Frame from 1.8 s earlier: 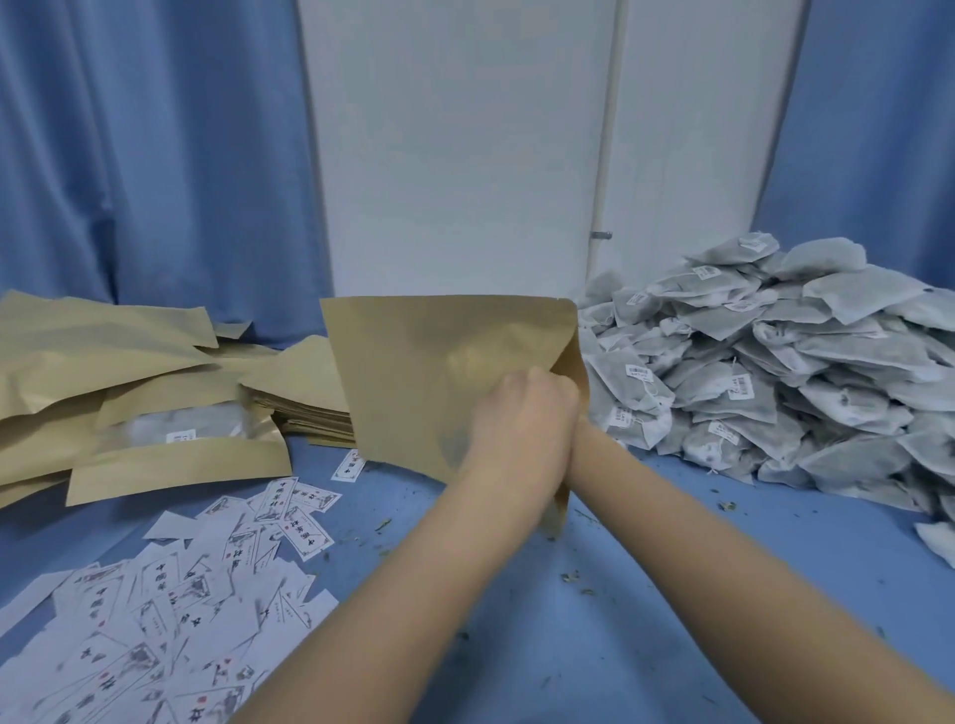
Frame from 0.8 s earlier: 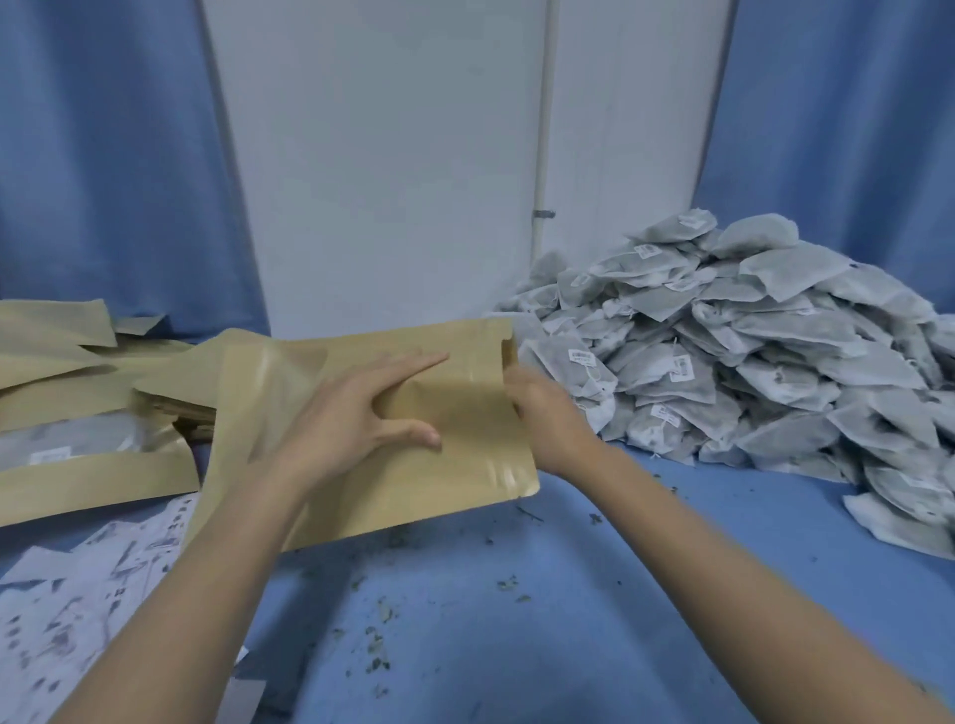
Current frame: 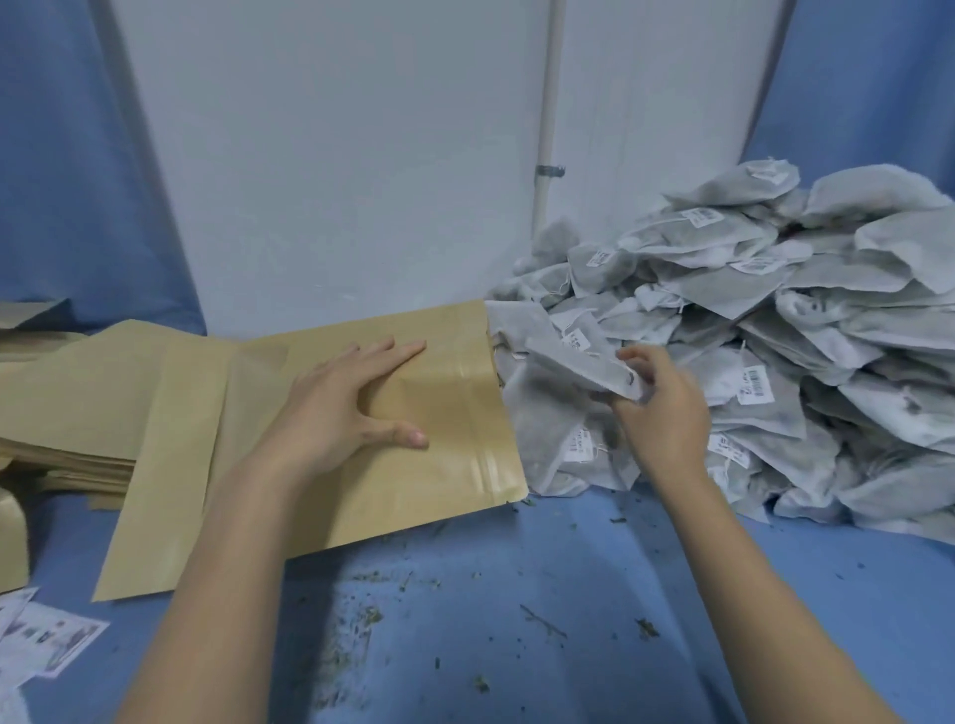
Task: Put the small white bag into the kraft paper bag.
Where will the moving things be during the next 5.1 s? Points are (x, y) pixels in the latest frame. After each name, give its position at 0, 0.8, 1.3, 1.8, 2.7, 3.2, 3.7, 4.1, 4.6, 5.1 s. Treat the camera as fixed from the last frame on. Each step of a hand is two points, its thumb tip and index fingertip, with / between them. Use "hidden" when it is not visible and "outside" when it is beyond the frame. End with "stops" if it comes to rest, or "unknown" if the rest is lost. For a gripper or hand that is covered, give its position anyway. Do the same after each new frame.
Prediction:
kraft paper bag with window: (321, 440) (318, 443) (294, 451) (285, 453) (322, 459) (367, 438) (320, 456) (317, 456) (295, 467) (326, 447)
small white sachet: (585, 366) (492, 387) hidden hidden hidden hidden hidden hidden hidden hidden
small white sachet: hidden (607, 425) (607, 425) (525, 375) hidden hidden hidden hidden hidden hidden
small white sachet: (561, 443) (561, 443) (561, 443) (561, 443) (558, 444) (545, 386) hidden hidden hidden hidden
small white sachet: hidden hidden hidden (558, 466) (558, 466) (558, 466) (558, 466) (540, 431) (537, 368) hidden
left hand: (433, 443)/(428, 335) (416, 453)/(437, 338) (406, 453)/(421, 349) (402, 457)/(415, 351) (440, 455)/(445, 354) (466, 450)/(474, 338) (439, 449)/(441, 346) (437, 452)/(436, 346) (416, 449)/(418, 346) (430, 453)/(444, 342)
right hand: (617, 398)/(617, 354) (480, 403)/(477, 386) (510, 400)/(509, 368) (532, 367)/(580, 355) (572, 430)/(603, 383) (502, 398)/(504, 367) (542, 464)/(551, 432) (568, 438)/(570, 445) (581, 369)/(586, 352) (492, 422)/(471, 421)

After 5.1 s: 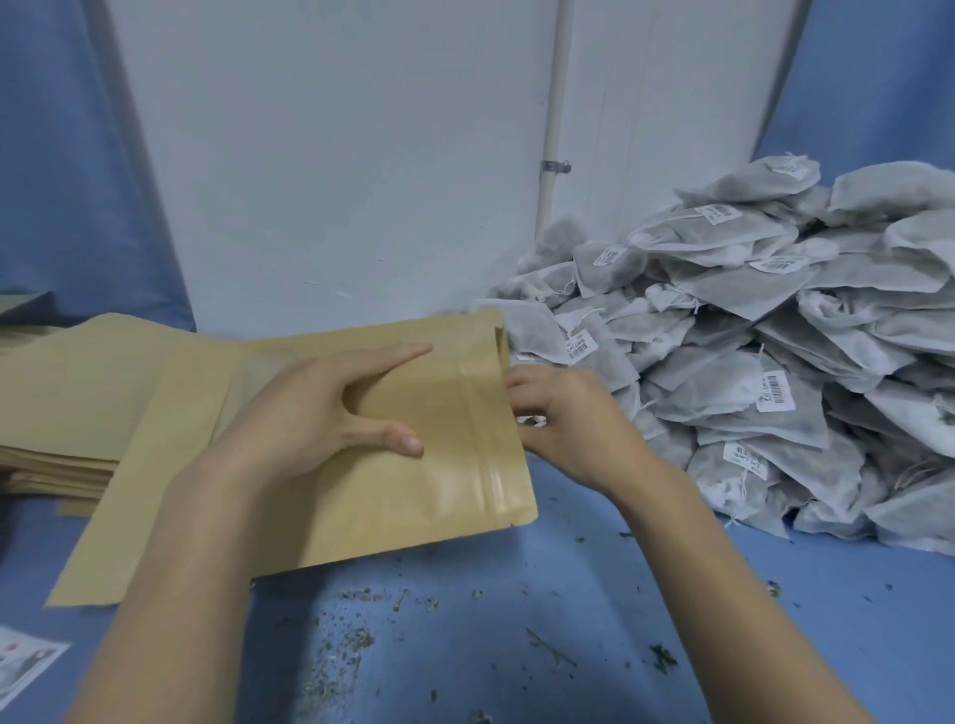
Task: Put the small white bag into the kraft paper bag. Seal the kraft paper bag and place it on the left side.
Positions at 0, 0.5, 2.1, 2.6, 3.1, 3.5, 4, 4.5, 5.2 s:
kraft paper bag with window: (313, 452) (290, 446) (367, 512) hidden hidden hidden hidden hidden hidden
small white sachet: (528, 327) (465, 311) hidden hidden hidden hidden hidden hidden hidden
left hand: (429, 460)/(445, 339) (408, 427)/(400, 318) (537, 543)/(557, 365) unknown
right hand: (496, 427)/(474, 426) (451, 335)/(438, 323) unknown

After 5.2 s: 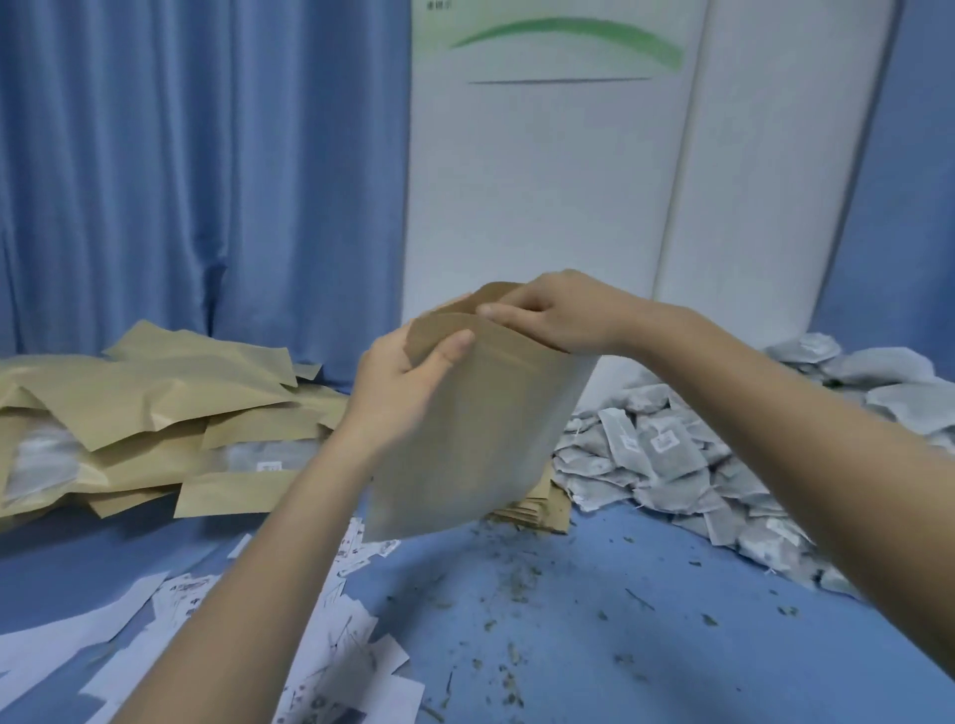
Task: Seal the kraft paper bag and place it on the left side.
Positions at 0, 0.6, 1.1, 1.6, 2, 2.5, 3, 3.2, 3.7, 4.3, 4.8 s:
kraft paper bag with window: (477, 415) (571, 512) (602, 519) (620, 518) (601, 522) (595, 521) (588, 521) (592, 526) (588, 520) (571, 494) (511, 491)
left hand: (472, 328)/(477, 312) (520, 346)/(543, 358) (527, 361)/(530, 373) (543, 356)/(544, 373) (533, 361)/(500, 410) (520, 366)/(490, 415) (511, 360)/(492, 402) (527, 360)/(494, 410) (508, 360)/(496, 398) (524, 494)/(508, 481) (423, 453)/(461, 469)
right hand: (473, 310)/(487, 350) (609, 363)/(636, 346) (560, 370)/(566, 370) (554, 372)/(607, 363) (567, 382)/(612, 378) (618, 385)/(654, 385) (680, 396)/(733, 395) (642, 397)/(657, 381) (603, 398)/(677, 375) (679, 490)/(659, 467) (583, 502)/(571, 489)

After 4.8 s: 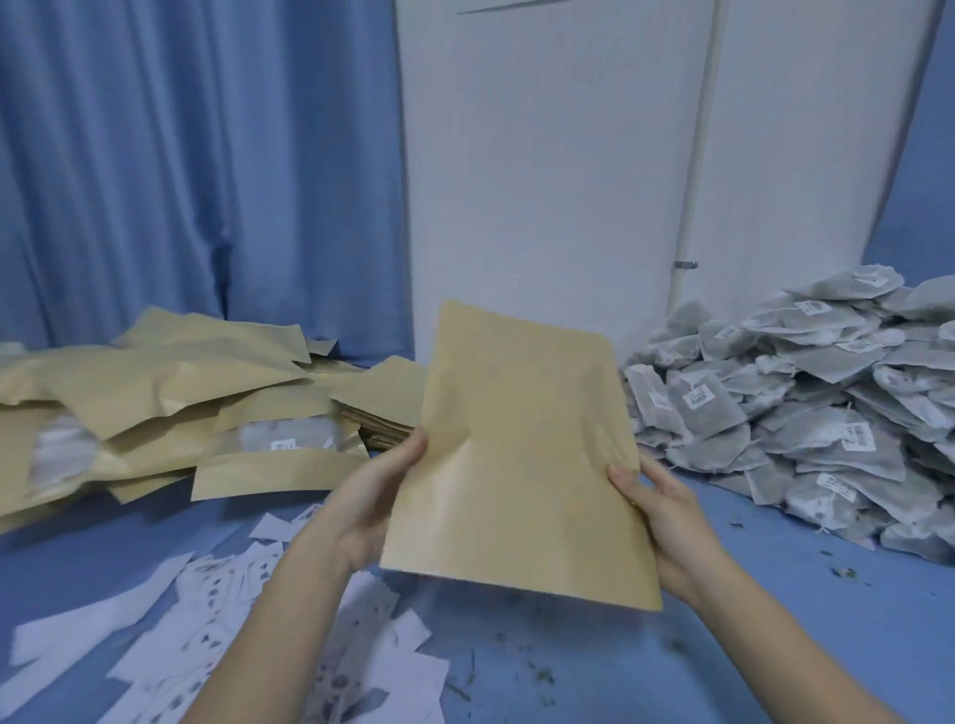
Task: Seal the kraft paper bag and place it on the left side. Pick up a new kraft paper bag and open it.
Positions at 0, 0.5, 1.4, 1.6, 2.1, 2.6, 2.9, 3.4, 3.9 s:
kraft paper bag with window: (522, 460) (166, 326) stops
kraft paper bag with window: (384, 388) (384, 388) (427, 404) (389, 362) (485, 407) (519, 460) (547, 463) (553, 458) (638, 465)
left hand: (422, 425)/(465, 439) (296, 399)/(320, 407) (426, 420)/(420, 422) (401, 421)/(400, 402) (378, 482)/(433, 390) (558, 398)/(522, 406) (557, 398)/(547, 414) (529, 434)/(531, 454) (567, 432)/(561, 443)
right hand: (603, 468)/(589, 454) (325, 391)/(319, 393) (455, 476)/(442, 459) (431, 462)/(428, 452) (565, 374)/(562, 382) (530, 432)/(538, 442) (540, 440)/(535, 441) (544, 448)/(531, 448) (599, 445)/(590, 414)

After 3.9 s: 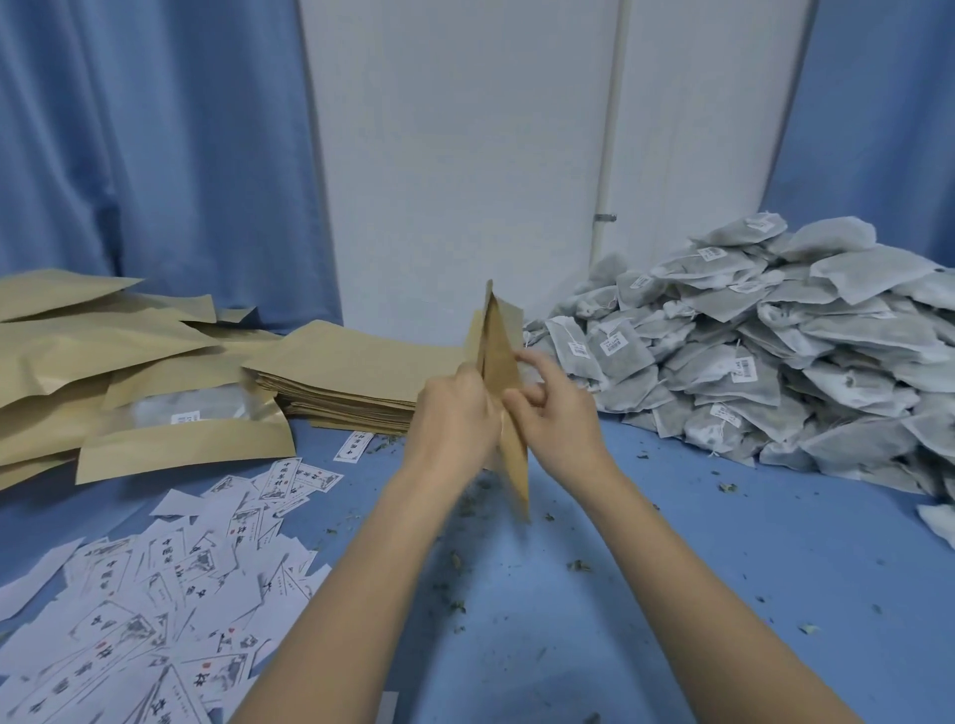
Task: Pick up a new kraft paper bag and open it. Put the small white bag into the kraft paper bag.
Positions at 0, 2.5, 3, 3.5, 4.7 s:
kraft paper bag with window: (500, 388) (597, 390) (615, 398) (554, 372) (491, 343)
small white sachet: (575, 351) hidden hidden hidden (559, 338)
left hand: (474, 378)/(471, 390) (602, 432)/(646, 343) (641, 465)/(686, 388) (572, 402)/(586, 336) (502, 366)/(501, 320)

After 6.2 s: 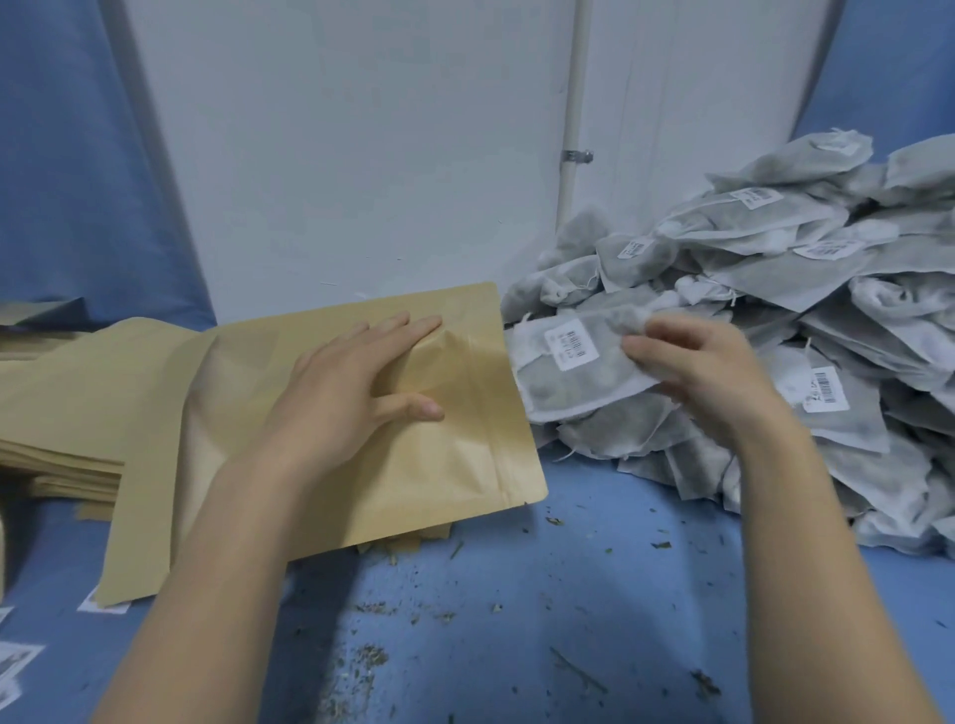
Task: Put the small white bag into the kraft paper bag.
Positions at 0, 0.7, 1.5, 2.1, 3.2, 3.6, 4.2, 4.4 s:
kraft paper bag with window: (331, 433) (297, 443) (347, 437) (332, 476) (327, 461) (366, 435) (331, 464) (312, 474)
small white sachet: (520, 354) (515, 354) (546, 366) hidden hidden hidden hidden hidden
small white sachet: (615, 427) (615, 427) (615, 427) (596, 421) (630, 393) (568, 380) hidden hidden
left hand: (448, 408)/(444, 311) (419, 402)/(409, 310) (466, 432)/(475, 329) (474, 428)/(471, 338) (456, 418)/(455, 324) (484, 423)/(491, 321) (470, 427)/(467, 339) (451, 419)/(443, 334)
right hand: (616, 348)/(635, 360) (509, 337)/(547, 333) (547, 392)/(536, 359) (575, 453)/(583, 404) (637, 321)/(648, 346) (521, 372)/(520, 360) (522, 375)/(515, 350) (523, 435)/(572, 408)

